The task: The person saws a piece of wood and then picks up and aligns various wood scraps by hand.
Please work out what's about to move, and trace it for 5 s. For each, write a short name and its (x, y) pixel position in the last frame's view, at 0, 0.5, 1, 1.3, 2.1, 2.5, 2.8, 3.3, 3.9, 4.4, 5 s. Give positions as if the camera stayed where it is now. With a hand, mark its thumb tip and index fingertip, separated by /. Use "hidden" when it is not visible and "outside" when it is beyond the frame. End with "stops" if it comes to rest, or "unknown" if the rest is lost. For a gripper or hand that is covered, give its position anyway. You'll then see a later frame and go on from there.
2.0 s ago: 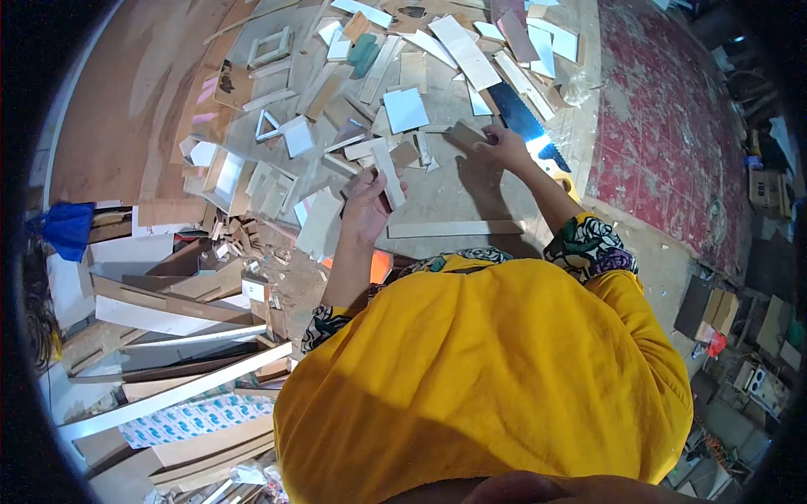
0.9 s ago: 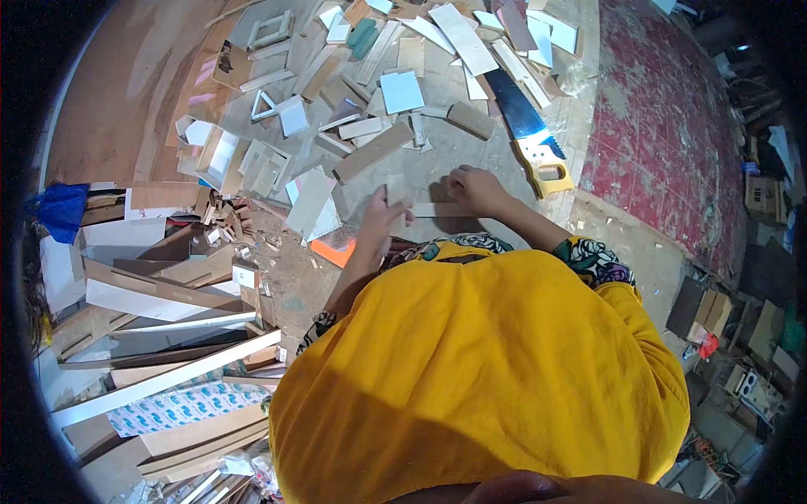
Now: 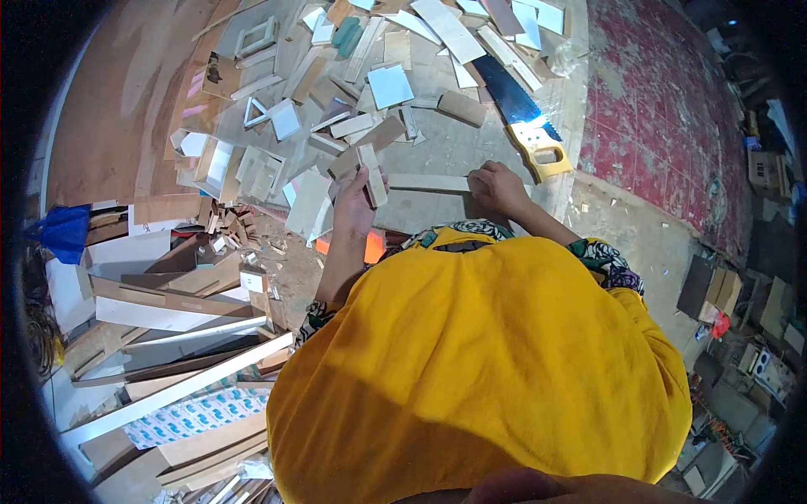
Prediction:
stack of short plywood strips: (373, 175) (380, 175) (397, 153) (415, 138) (510, 136) (519, 146) (563, 165) (578, 209) (571, 182) (563, 180) (512, 185)
long pale plywood strip: (448, 184) (450, 185) (445, 161) (464, 159) (553, 178) (565, 194) (594, 202) (608, 246) (602, 221) (592, 225) (539, 240)
left hand: (360, 168)/(371, 162) (366, 171)/(383, 159) (387, 154)/(390, 131) (412, 141)/(410, 118) (513, 138)/(501, 103) (531, 146)/(516, 122) (591, 191)/(575, 161) (615, 228)/(612, 173) (595, 193)/(593, 174) (585, 188)/(584, 169) (496, 156)/(524, 166)
right hand: (479, 188)/(475, 179) (482, 195)/(478, 180) (479, 197)/(476, 180) (491, 200)/(485, 170) (550, 211)/(544, 176) (565, 214)/(542, 191) (566, 211)/(564, 165) (580, 229)/(558, 212) (572, 218)/(558, 185) (562, 212)/(550, 194) (514, 213)/(502, 203)

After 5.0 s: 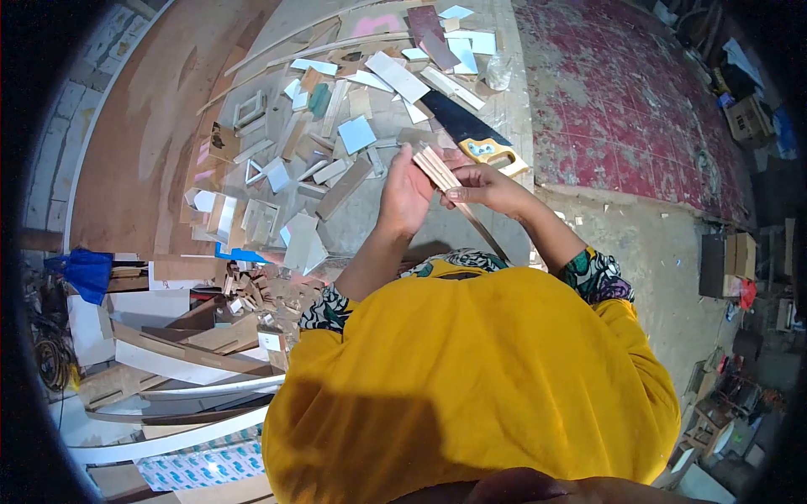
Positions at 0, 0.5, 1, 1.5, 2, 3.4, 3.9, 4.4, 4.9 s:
stack of short plywood strips: (436, 171) (363, 204) (318, 214) (306, 220) (297, 226) (281, 225) (322, 207) (346, 196) (371, 175)
long pale plywood strip: (464, 205) (393, 233) (354, 244) (337, 250) (324, 254) (321, 235) (352, 215) (379, 207) (404, 191)
left hand: (409, 147)/(436, 151) (338, 180)/(353, 192) (285, 190)/(298, 200) (279, 192)/(291, 204) (266, 202)/(280, 212) (244, 206)/(253, 214) (290, 185)/(304, 194) (316, 172)/(330, 181) (332, 160)/(359, 148)
right hand: (448, 197)/(440, 194) (381, 227)/(377, 221) (346, 239)/(347, 229) (328, 241)/(331, 235) (319, 246)/(320, 237) (332, 245)/(318, 225) (350, 228)/(351, 218) (374, 218)/(369, 207) (396, 199)/(389, 190)

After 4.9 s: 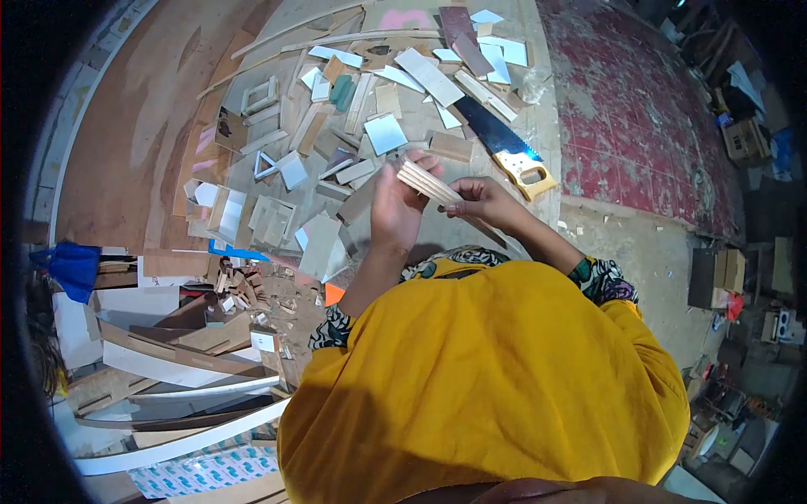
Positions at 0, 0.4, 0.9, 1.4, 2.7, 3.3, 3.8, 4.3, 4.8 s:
stack of short plywood strips: (427, 185) (425, 166) (429, 172) (432, 180) (422, 176) (448, 192) (449, 187) (446, 187) (443, 183)
long pale plywood strip: (463, 207) (463, 182) (467, 192) (461, 194) (472, 198) (472, 212) (470, 213) stops
left hand: (389, 166)/(418, 155) (425, 163)/(421, 149) (431, 171)/(430, 157) (432, 182)/(431, 166) (403, 166)/(406, 158) (454, 208)/(446, 183) (457, 204)/(441, 164) (448, 200)/(432, 159) (445, 197)/(422, 149)
right hand: (449, 213)/(441, 203) (449, 191)/(443, 180) (454, 196)/(449, 186) (456, 205)/(454, 196) (461, 172)/(454, 178) (477, 204)/(452, 198) (477, 200)/(449, 197) (472, 194)/(443, 196) (470, 195)/(444, 194)

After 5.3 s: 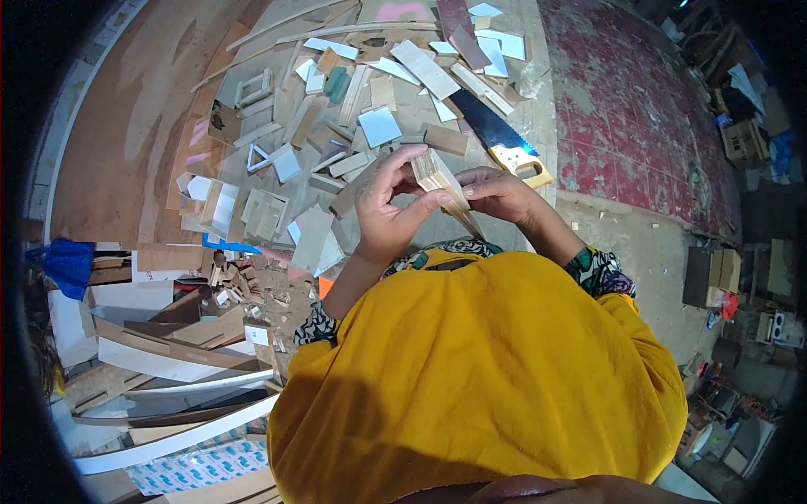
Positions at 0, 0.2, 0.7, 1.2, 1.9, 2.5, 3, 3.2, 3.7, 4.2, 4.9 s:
stack of short plywood strips: (439, 179) (438, 176) (429, 172) (422, 170) (423, 162) (425, 158) (434, 154) (437, 160) (438, 165) (437, 165) (432, 163)
long pale plywood strip: (460, 207) (462, 205) (462, 169) (473, 168) (457, 157) (453, 158) (458, 167) (465, 199) stops
left hand: (442, 195)/(419, 146) (440, 192)/(415, 140) (436, 180)/(425, 145) (414, 176)/(413, 147) (422, 159)/(417, 141) (435, 159)/(425, 137) (433, 162)/(429, 136) (437, 166)/(434, 141) (442, 167)/(439, 149) (440, 169)/(436, 151) (433, 160)/(429, 146)
right hand: (468, 190)/(438, 191) (466, 189)/(442, 187) (459, 185)/(450, 163) (457, 187)/(456, 158) (439, 179)/(441, 148) (446, 173)/(445, 145) (452, 185)/(445, 160) (454, 194)/(442, 173) (455, 198)/(444, 180) (456, 200)/(443, 178) (448, 194)/(436, 176)

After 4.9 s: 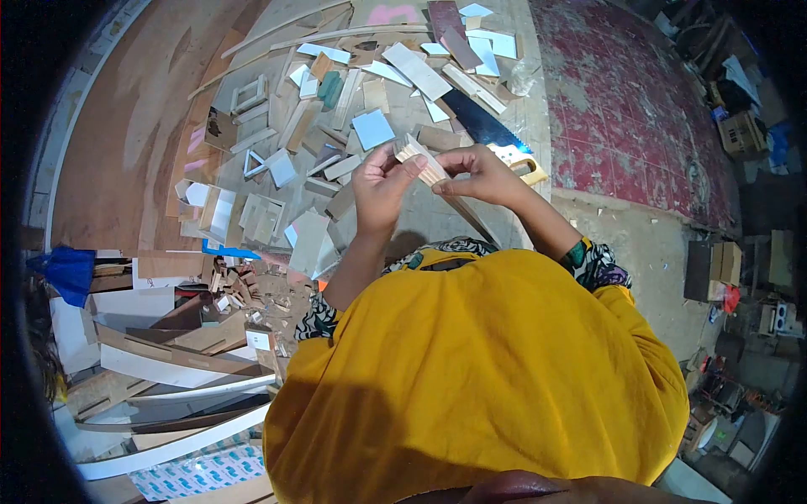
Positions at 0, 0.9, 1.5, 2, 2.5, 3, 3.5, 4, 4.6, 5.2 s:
stack of short plywood strips: (421, 163) (439, 172) (445, 170) (410, 156) (440, 158) (466, 159) (459, 161) (450, 178) (443, 175) (459, 172)
long pale plywood strip: (454, 198) (464, 197) (502, 155) (482, 114) (505, 118) (497, 128) (494, 130) (505, 113) (497, 108) (493, 131)
left hand: (421, 159)/(417, 145) (440, 184)/(433, 149) (435, 188)/(430, 153) (376, 164)/(388, 161) (416, 169)/(421, 161) (445, 185)/(452, 161) (438, 188)/(445, 164) (427, 193)/(432, 163) (450, 197)/(428, 148) (451, 204)/(444, 162)
right hand: (439, 193)/(427, 175) (464, 188)/(435, 182) (474, 178)/(470, 148) (508, 147)/(517, 121) (455, 155)/(453, 147) (491, 140)/(476, 138) (485, 142)/(471, 141) (456, 172)/(455, 163) (439, 178)/(442, 164) (483, 146)/(471, 148)

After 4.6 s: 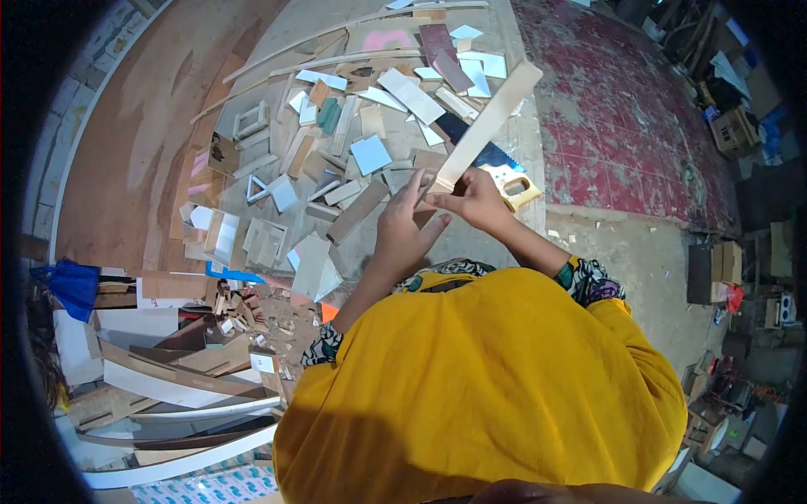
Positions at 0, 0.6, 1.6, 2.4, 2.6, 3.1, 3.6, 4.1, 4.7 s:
stack of short plywood strips: (436, 198) (451, 194) (437, 189) (432, 190) (445, 186) (433, 188) (421, 172) (403, 196) (409, 193)
long pale plywood strip: (485, 130) (482, 153) (490, 123) (491, 145) (485, 153) (488, 142) (460, 107) (379, 133) (375, 129)
left hand: (444, 218)/(422, 172) (444, 225)/(435, 186) (446, 207)/(423, 152) (423, 216)/(391, 168) (422, 220)/(404, 188) (429, 210)/(417, 171) (440, 179)/(421, 148) (407, 162)/(404, 164) (411, 147)/(405, 157)
right hand: (433, 201)/(436, 187) (473, 168)/(462, 170) (433, 193)/(435, 180) (449, 183)/(447, 177) (468, 167)/(463, 173) (453, 168)/(451, 169) (418, 187)/(422, 170) (432, 201)/(426, 178) (422, 216)/(425, 180)

